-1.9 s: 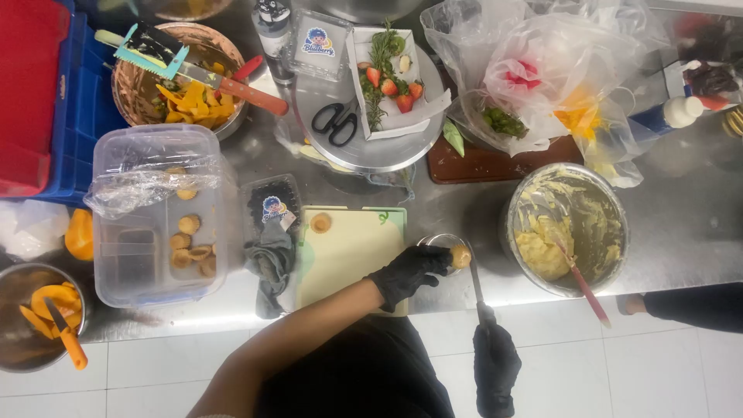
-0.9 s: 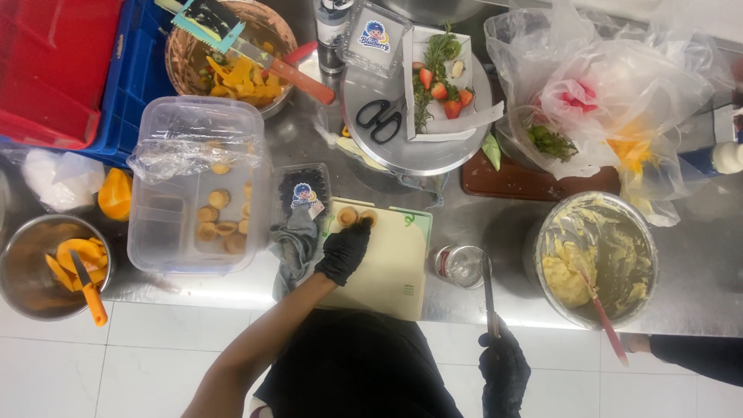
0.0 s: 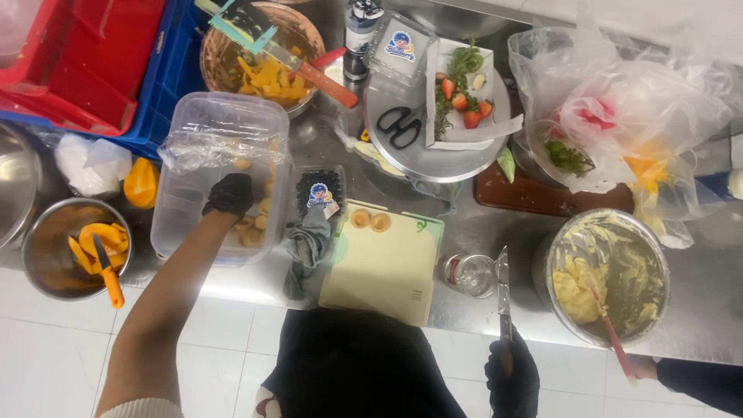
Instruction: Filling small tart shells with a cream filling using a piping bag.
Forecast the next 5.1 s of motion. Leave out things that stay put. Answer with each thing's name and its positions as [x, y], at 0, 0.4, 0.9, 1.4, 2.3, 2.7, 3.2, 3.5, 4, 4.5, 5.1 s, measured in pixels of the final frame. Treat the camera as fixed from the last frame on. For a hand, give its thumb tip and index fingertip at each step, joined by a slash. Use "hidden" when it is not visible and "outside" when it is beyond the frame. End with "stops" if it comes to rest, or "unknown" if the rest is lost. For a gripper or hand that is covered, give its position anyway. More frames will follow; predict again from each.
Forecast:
small tart shell: [240, 180] [241, 171] [452, 269] [478, 268] [424, 237] [399, 224] stops
small tart shell: [245, 220] [245, 220] [245, 220] [245, 220] [245, 220] [245, 220] [245, 220] [288, 229] [367, 244] [456, 260] [484, 275]
left hand: [249, 191]/[245, 190] [247, 180]/[245, 171] [450, 272]/[456, 261] [474, 274]/[481, 262] [415, 259]/[430, 241] [396, 246]/[402, 235] [407, 251]/[413, 231] [277, 184]/[277, 183] [224, 225]/[222, 217] [446, 266]/[448, 261] [474, 279]/[480, 273]
right hand: [501, 349]/[504, 325] [510, 343]/[494, 341] [504, 359]/[508, 339] [495, 361]/[502, 352] [500, 354]/[509, 334] [499, 353]/[506, 335] [504, 354]/[512, 336] [514, 359]/[516, 343] [503, 353]/[497, 337] [517, 365]/[520, 345] [505, 364]/[512, 361]

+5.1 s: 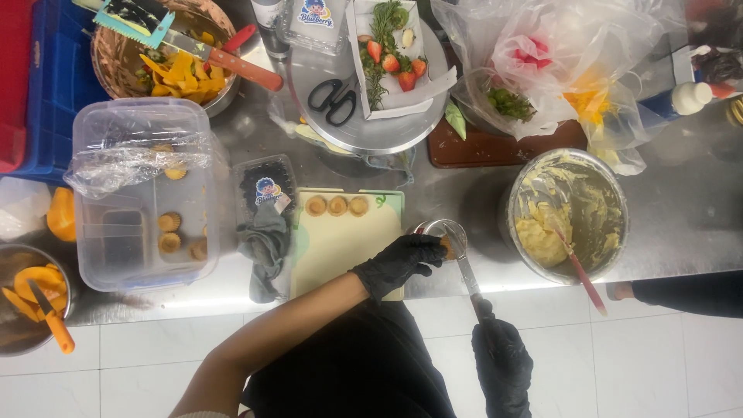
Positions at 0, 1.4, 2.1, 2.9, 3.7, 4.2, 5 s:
wooden-handled metal spatula: [472, 288] [473, 284] [473, 278] [465, 274] [468, 279] [467, 273] [463, 268]
small tart shell: [447, 246] [379, 207] [378, 211] stops
left hand: [437, 253]/[443, 245] [372, 228]/[376, 207] [372, 233]/[371, 209] [364, 235]/[365, 211] [361, 235]/[364, 210] [359, 234]/[362, 208] [347, 230]/[328, 195]
right hand: [478, 330]/[485, 325] [478, 315]/[482, 294] [477, 315]/[483, 291] [474, 308]/[476, 288] stops

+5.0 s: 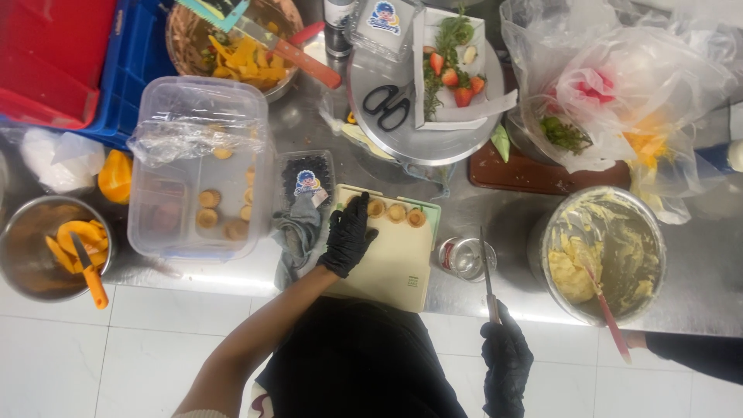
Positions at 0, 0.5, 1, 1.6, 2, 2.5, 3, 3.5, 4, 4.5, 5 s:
wooden-handled metal spatula: [489, 288] [488, 290] [471, 283] [449, 277] [447, 276] [457, 276] [443, 285] [460, 273] [460, 278] [460, 275] [451, 277]
small tart shell: [210, 199] hidden hidden [410, 235] [410, 237] [414, 240] [404, 236] [399, 248] [353, 228] stops
small tart shell: [207, 218] [207, 218] [207, 218] [207, 218] [207, 218] [207, 218] [207, 218] [207, 218] [207, 218] [207, 218] [260, 216]
left hand: [374, 232]/[363, 195] [212, 168]/[208, 183] [230, 198]/[221, 187] [394, 248]/[399, 241] [400, 254]/[406, 243] [396, 255]/[400, 243] [389, 248]/[393, 238] [394, 265]/[392, 254] [346, 243]/[351, 231] [351, 250]/[350, 219] [217, 232]/[207, 221]
right hand: [494, 327]/[499, 306] [488, 331]/[496, 306] [486, 321]/[476, 304] [485, 316]/[468, 297] [465, 323]/[462, 301] [471, 320]/[474, 291] [454, 328]/[461, 317] [468, 321]/[478, 293] [471, 325]/[476, 297] [474, 320]/[476, 294] [477, 309]/[461, 292]

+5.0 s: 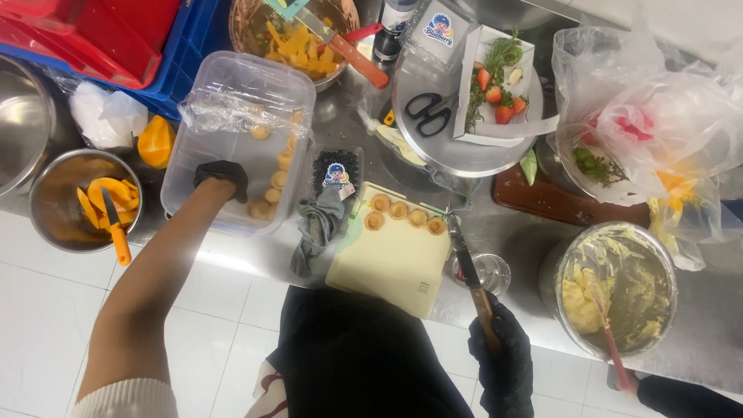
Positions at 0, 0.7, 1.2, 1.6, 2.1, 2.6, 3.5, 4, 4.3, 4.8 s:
wooden-handled metal spatula: [472, 282] [465, 284] [454, 286] [476, 283] [488, 287] [488, 290] [482, 281] [481, 279] [473, 282] [476, 282]
small tart shell: [302, 195] [411, 204] [421, 227] [430, 231] [397, 229] stops
small tart shell: hidden hidden hidden hidden hidden hidden hidden [251, 164] [353, 198] [446, 242]
small tart shell: hidden hidden hidden hidden hidden hidden hidden hidden [335, 219] [424, 264]
left hand: [243, 202]/[234, 189] [389, 215]/[398, 202] [408, 229]/[419, 223] [412, 235]/[420, 232] [395, 243]/[398, 236] [400, 249]/[399, 228] [270, 202]/[268, 200] [241, 154]/[254, 156] [336, 196]/[357, 191] [427, 235]/[439, 239]
right hand: [496, 317]/[479, 299] [487, 329]/[482, 306] [462, 340]/[472, 322] [480, 333]/[493, 318] [511, 356]/[503, 314] [495, 336]/[502, 310] [483, 324]/[488, 301] [490, 321]/[486, 296] [494, 320]/[481, 296] [504, 326]/[483, 299]

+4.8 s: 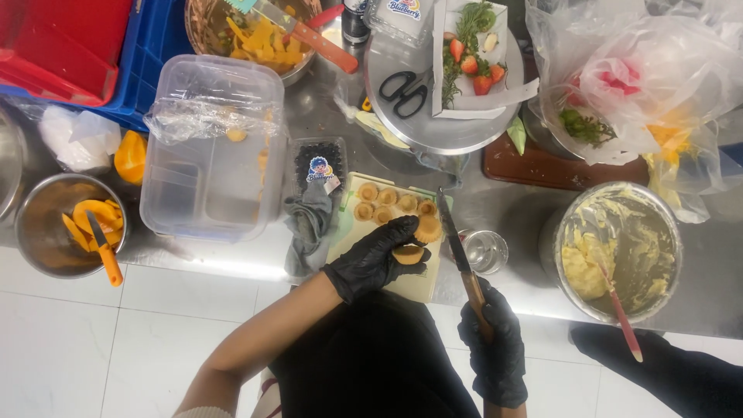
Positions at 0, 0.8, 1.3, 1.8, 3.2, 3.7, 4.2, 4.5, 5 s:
wooden-handled metal spatula: [462, 265] [453, 266] [485, 264] [482, 266] [452, 277] [466, 276] [506, 271] [499, 273] [492, 268]
small tart shell: [427, 228] [420, 230] [405, 239] [402, 222] stops
small tart shell: [407, 253] [394, 254] hidden hidden [434, 230] [429, 233] [435, 243] [422, 228] [427, 229]
left hand: [406, 224]/[420, 226] [405, 237]/[411, 234] [404, 255]/[404, 248] [393, 236]/[394, 233] [412, 234]/[416, 231] [415, 237]/[419, 232] [431, 255]/[432, 248] [416, 242]/[418, 237] [415, 248]/[421, 226]
right hand: [492, 306]/[471, 281] [461, 307]/[464, 302] [499, 322]/[502, 294] [499, 318]/[497, 289] [465, 323]/[473, 309] [472, 317]/[481, 306] [520, 333]/[518, 305] [518, 330]/[512, 304] [510, 317]/[506, 296]

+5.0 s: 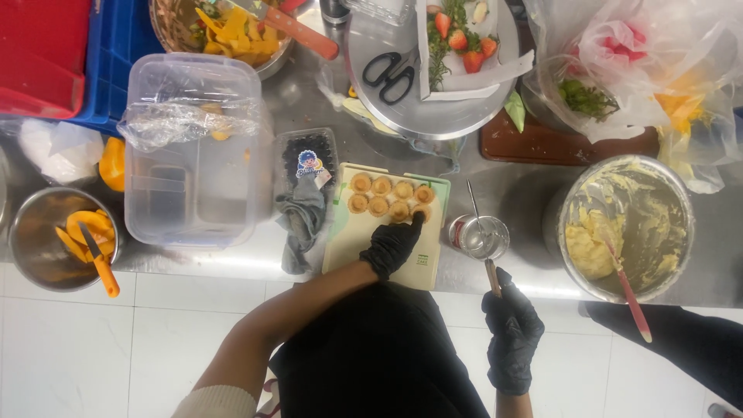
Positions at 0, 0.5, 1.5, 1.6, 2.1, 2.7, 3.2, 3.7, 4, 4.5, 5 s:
wooden-handled metal spatula: [485, 253] [498, 254] [481, 248] [476, 247] [419, 248] [439, 242] [432, 252] [446, 249] [450, 249] [437, 258] [429, 260]
small tart shell: hidden hidden [219, 153] [214, 154] [334, 193] [393, 207] [380, 208] [348, 219] [348, 218] hidden hidden
small tart shell: hidden hidden hidden [204, 162] [316, 207] [343, 221] [365, 233] [364, 225] [364, 221] [363, 215] [390, 205]
left hand: [410, 234]/[414, 212] [279, 155]/[284, 163] [223, 153]/[226, 141] [221, 174]/[224, 151] [310, 199]/[322, 187] [374, 222]/[379, 206] [364, 221]/[370, 213] [342, 234]/[349, 222] [348, 235]/[348, 226] [358, 220]/[370, 203] [377, 218]/[383, 198]
right hand: [506, 303]/[502, 281] [497, 298]/[505, 272] [485, 291]/[488, 269] [481, 291]/[482, 265] [452, 279]/[425, 271] [468, 286]/[464, 266] [448, 299]/[453, 281] [457, 295]/[466, 268] [460, 296]/[471, 269] [469, 288]/[449, 279] [447, 304]/[448, 290]

